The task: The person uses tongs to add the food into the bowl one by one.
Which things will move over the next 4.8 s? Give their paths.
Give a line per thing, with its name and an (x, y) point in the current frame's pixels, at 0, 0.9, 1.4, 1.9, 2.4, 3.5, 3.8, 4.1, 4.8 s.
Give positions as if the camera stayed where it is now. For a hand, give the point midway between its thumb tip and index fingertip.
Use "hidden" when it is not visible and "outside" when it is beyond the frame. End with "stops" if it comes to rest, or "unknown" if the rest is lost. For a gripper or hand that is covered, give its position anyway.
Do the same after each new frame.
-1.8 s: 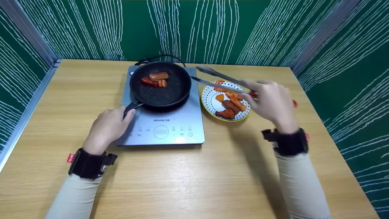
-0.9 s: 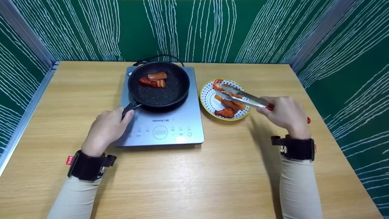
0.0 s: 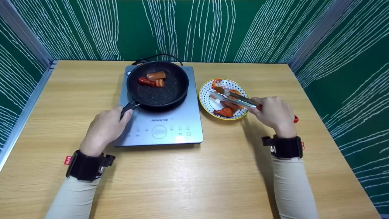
metal tongs with red handles: (248, 102) (248, 104) (248, 103) (249, 99) (243, 95) (206, 78) (201, 77) stops
yellow-orange vegetable wedge: (213, 97) (216, 93) (216, 93) (214, 86) (205, 80) (172, 78) (171, 78) stops
right hand: (256, 105) (257, 107) (257, 107) (258, 100) (254, 97) (217, 78) (212, 76) stops

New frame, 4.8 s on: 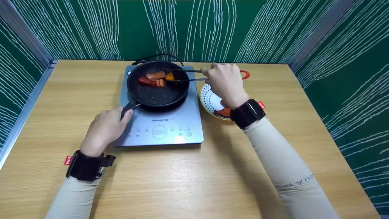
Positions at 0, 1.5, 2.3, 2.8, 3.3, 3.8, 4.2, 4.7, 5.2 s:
metal tongs with red handles: (199, 75) (250, 96) (248, 99) (245, 100) (244, 101) (245, 101) (246, 103) stops
red and white shrimp: (218, 85) (218, 85) (218, 85) (214, 86) (212, 87) (211, 89) (210, 91) stops
right hand: (212, 74) (260, 97) (258, 101) (253, 101) (254, 102) (254, 102) (255, 104) (257, 106) (258, 106)

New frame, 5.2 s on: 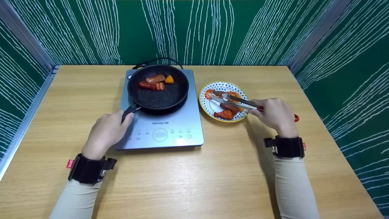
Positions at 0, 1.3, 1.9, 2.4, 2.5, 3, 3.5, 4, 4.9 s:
metal tongs with red handles: (248, 105) (249, 105) (252, 98) (226, 90) (222, 88) (205, 82) (204, 82) (202, 82) (242, 81)
red and white shrimp: (210, 94) (210, 93) (211, 82) (181, 79) (176, 80) (171, 87) stops
right hand: (257, 107) (259, 106) (261, 100) (237, 92) (231, 89) (217, 81) (217, 81) (215, 81) (251, 83)

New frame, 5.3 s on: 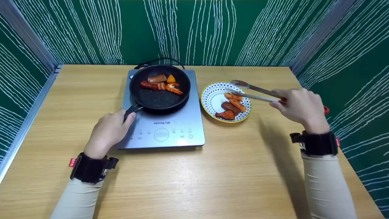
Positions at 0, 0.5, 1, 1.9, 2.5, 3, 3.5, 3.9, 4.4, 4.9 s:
metal tongs with red handles: (272, 97) (276, 103) (269, 102) (266, 102) (265, 99) (264, 103) (259, 101) (257, 101) (255, 100) (253, 97)
orange glazed chicken wing: (233, 96) (233, 96) (232, 93) (231, 92) (227, 93) (221, 96) (221, 96) (222, 94) (223, 91) (220, 86)
right hand: (278, 98) (282, 105) (277, 104) (275, 103) (274, 102) (271, 104) (268, 103) (266, 103) (265, 102) (262, 99)

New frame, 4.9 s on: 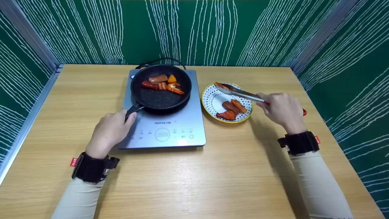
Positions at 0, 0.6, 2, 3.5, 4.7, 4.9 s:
metal tongs with red handles: (254, 97) (206, 94) (188, 96) (272, 109) (273, 114) (273, 114)
orange glazed chicken wing: (221, 86) (169, 87) (148, 92) stops
right hand: (263, 100) (217, 96) (197, 94) (279, 108) (282, 116) (282, 114)

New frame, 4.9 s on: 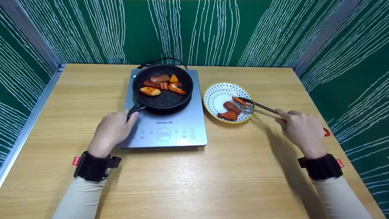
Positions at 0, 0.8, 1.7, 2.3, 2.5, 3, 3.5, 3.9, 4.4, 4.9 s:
metal tongs with red handles: (275, 114) (252, 101) (208, 95) (199, 93) (199, 93) (202, 95) (201, 94) (202, 95) (227, 94) (265, 108)
orange glazed chicken wing: (240, 102) (212, 87) (173, 89) (169, 91) stops
right hand: (284, 115) (262, 100) (220, 95) (213, 94) (212, 92) (213, 96) (213, 93) (212, 94) (237, 95) (272, 108)

